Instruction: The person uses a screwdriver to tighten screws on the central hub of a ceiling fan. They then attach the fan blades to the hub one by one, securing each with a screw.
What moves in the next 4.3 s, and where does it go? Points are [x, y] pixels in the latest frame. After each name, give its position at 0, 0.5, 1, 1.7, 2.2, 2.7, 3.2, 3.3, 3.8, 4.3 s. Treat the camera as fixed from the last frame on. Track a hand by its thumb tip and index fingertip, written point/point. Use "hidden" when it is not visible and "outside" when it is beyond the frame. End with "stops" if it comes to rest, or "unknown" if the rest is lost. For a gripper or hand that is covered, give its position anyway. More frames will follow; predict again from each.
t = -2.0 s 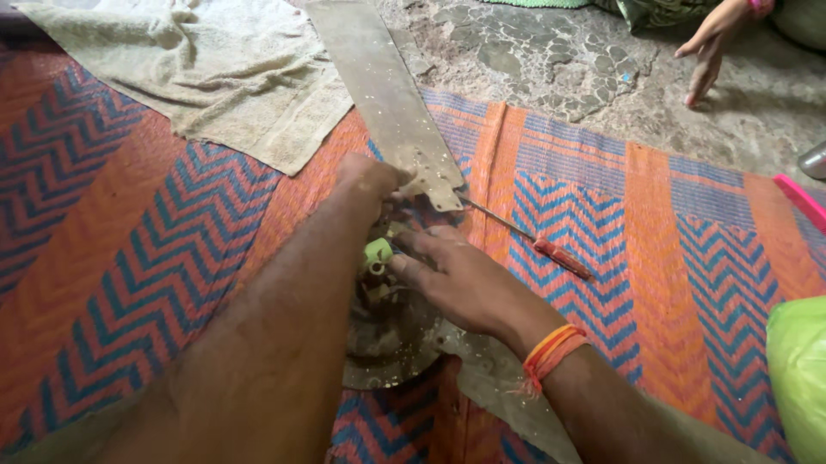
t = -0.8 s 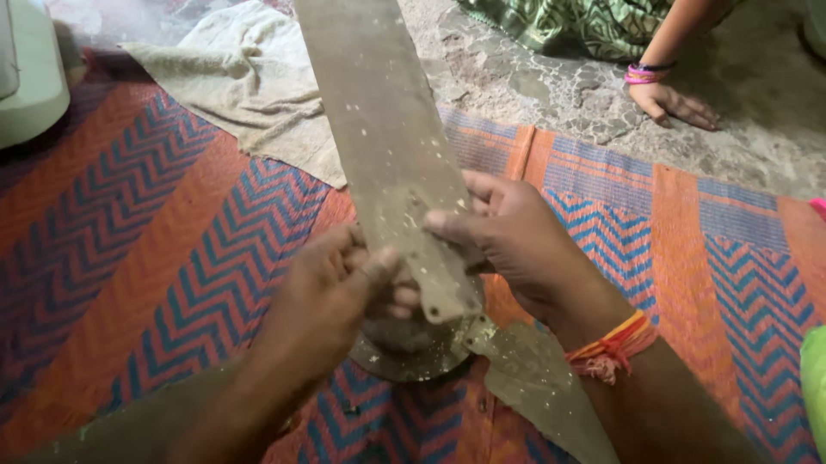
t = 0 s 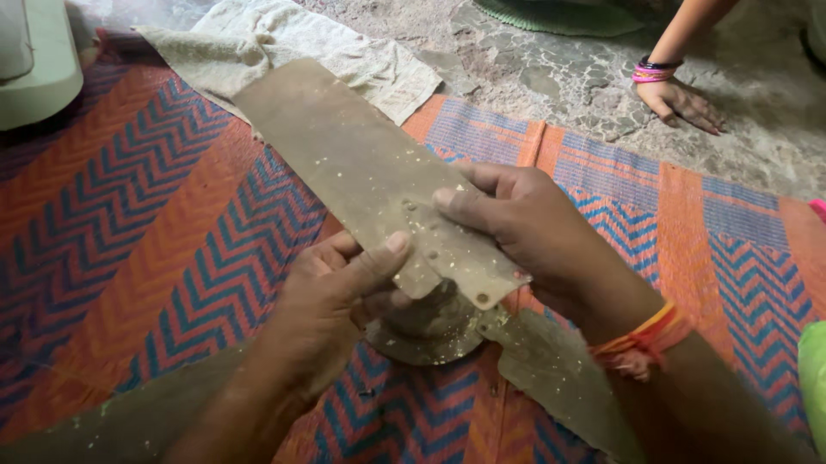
dusty brown fan blade: [374, 180] [332, 164] [345, 152] [352, 152] [366, 155] [363, 143] [362, 155] [359, 153] [367, 153] [371, 134]
dusty brown fan blade: [123, 419] [123, 419] [92, 438] [79, 422] [145, 275] [122, 261] [113, 232] [151, 203] [227, 181] [225, 182]
left hand: [396, 242]/[414, 238] [400, 250]/[412, 250] [321, 412]/[308, 331] [291, 311]/[280, 299] [361, 304]/[387, 273] [331, 274]/[341, 234] [314, 230]/[341, 214] [327, 239]/[353, 221] [328, 275]/[362, 266] [337, 297]/[349, 269]
right hand: [442, 194]/[420, 190] [433, 229]/[425, 205] [439, 205]/[438, 180] [444, 203]/[440, 179] [456, 199]/[451, 178] [453, 197]/[448, 177] [441, 212]/[431, 180] [439, 211]/[432, 177] [430, 218]/[427, 174] [447, 204]/[442, 165]

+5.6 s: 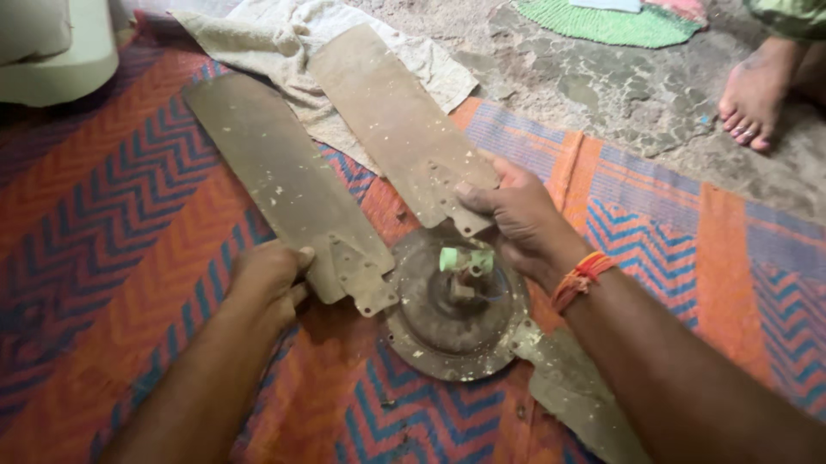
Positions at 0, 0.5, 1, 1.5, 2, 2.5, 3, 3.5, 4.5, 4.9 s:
dusty brown fan blade: [284, 187] [215, 166] [221, 191] [236, 215] stops
dusty brown fan blade: [587, 402] [587, 402] [587, 402] [587, 402] [587, 402] [634, 432] [640, 432] [642, 448] [667, 432] [651, 426]
left hand: [310, 245]/[310, 235] [296, 253]/[287, 237] [302, 266]/[292, 250] [269, 261]/[247, 235] [456, 270]/[449, 213] [464, 286]/[447, 236] [457, 288]/[451, 256] [468, 308]/[468, 287] [529, 456]/[534, 432] [525, 439]/[532, 412]
right hand: [458, 190]/[451, 153] [459, 186]/[454, 152] [457, 199]/[454, 181] [478, 221]/[477, 197] [524, 378]/[549, 293] [543, 382]/[541, 270] [536, 350]/[550, 310] [535, 362]/[549, 313] [578, 318]/[565, 310] [579, 335]/[559, 336]

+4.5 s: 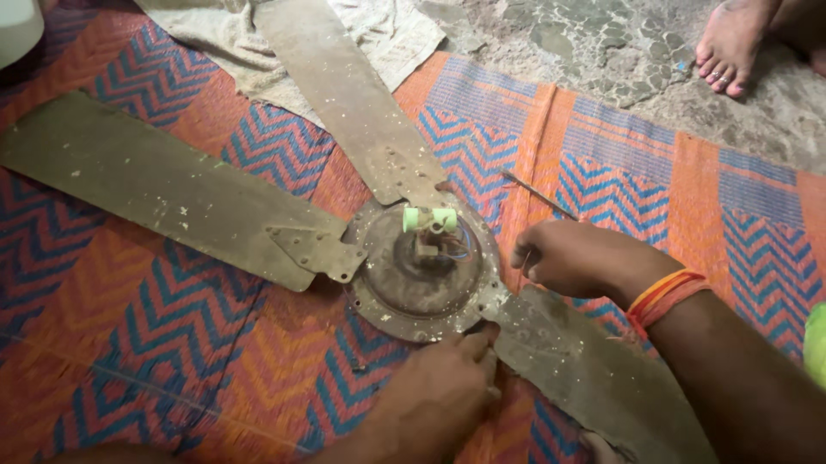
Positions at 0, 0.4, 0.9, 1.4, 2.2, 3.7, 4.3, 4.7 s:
dusty brown fan blade: [600, 376] [591, 372] [589, 367] [590, 368] [641, 333] [576, 371] [576, 372] [580, 362]
left hand: [486, 406]/[492, 383] [484, 390]/[491, 365] [481, 393]/[491, 377] [485, 400]/[501, 391] [476, 373]/[490, 358] [483, 358]/[471, 368] [481, 363]/[467, 366] [515, 356]/[514, 367]
right hand: [535, 272]/[525, 266] [538, 289]/[520, 291] [535, 284]/[521, 294] [505, 277]/[518, 301] [557, 199]/[567, 258] [516, 299]/[548, 277] [546, 261]/[553, 266] [546, 257]/[556, 266]

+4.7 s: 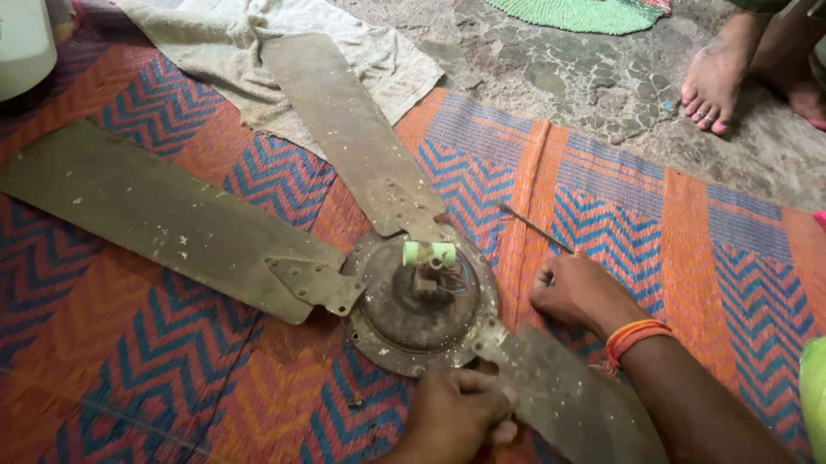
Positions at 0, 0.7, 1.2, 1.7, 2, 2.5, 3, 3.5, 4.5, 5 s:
dusty brown fan blade: [574, 402] [577, 407] [606, 421] stops
small metal screw: hidden hidden hidden [504, 307] [514, 302] [495, 283] [493, 295] [486, 296] [491, 308] [482, 316]
left hand: [511, 394]/[509, 406] [509, 399]/[510, 414] [504, 401]/[497, 410] [500, 312]/[503, 305] [515, 308]/[518, 302] [488, 293]/[486, 294] [479, 303]/[480, 311] [469, 291]/[479, 300] [477, 309]/[492, 314] [469, 314]/[482, 325]
right hand: [540, 295]/[549, 303] [511, 297]/[523, 299] [497, 299]/[509, 305] [505, 301]/[516, 317] [516, 293]/[514, 307] [500, 273]/[501, 300] [500, 282]/[498, 286] [504, 302]/[495, 296] [504, 321]/[493, 309] [492, 322]/[488, 315]

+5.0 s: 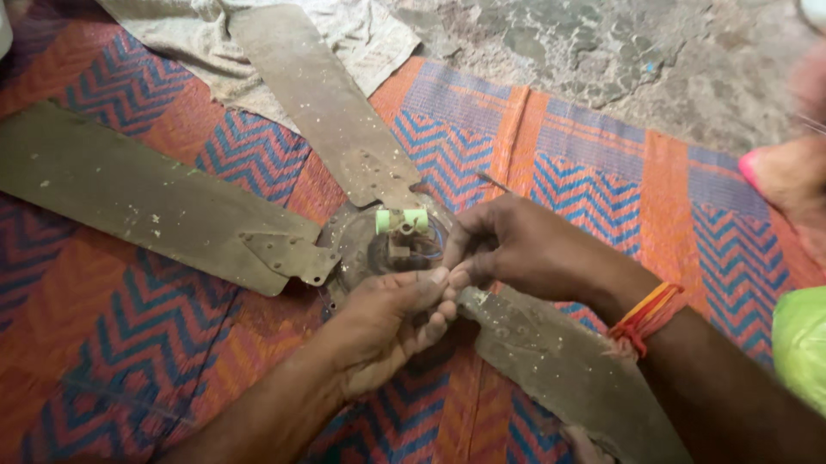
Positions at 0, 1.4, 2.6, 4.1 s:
dusty brown fan blade: [572, 374] [572, 374] [556, 367] [548, 372]
small metal screw: [448, 275] [466, 258] hidden hidden
left hand: [437, 274]/[450, 284] [452, 290]/[464, 298] [480, 342]/[468, 367] [480, 334]/[481, 364]
right hand: [458, 280]/[454, 273] [476, 266]/[482, 256] [491, 271]/[486, 260] [465, 278]/[474, 262]

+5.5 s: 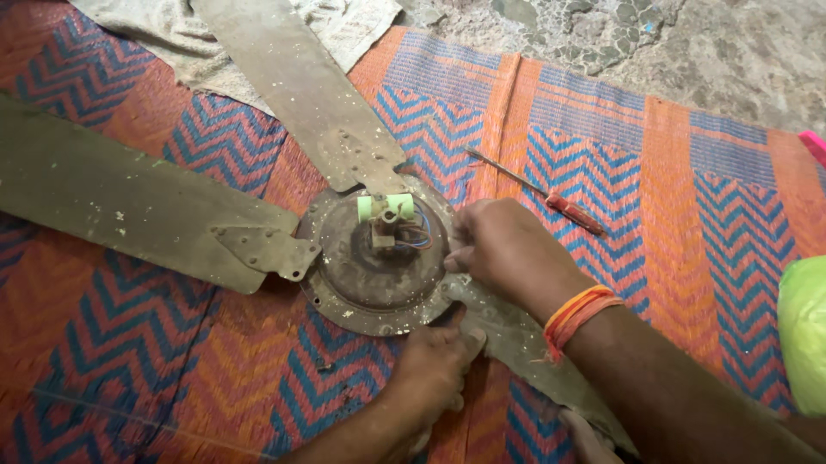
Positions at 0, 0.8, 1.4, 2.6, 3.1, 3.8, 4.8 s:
right hand: [449, 268]/[468, 251] [458, 264]/[462, 261] [465, 265]/[471, 255] [471, 259]/[472, 256] [467, 266]/[469, 255] [467, 276]/[468, 267] [476, 272]/[466, 266]

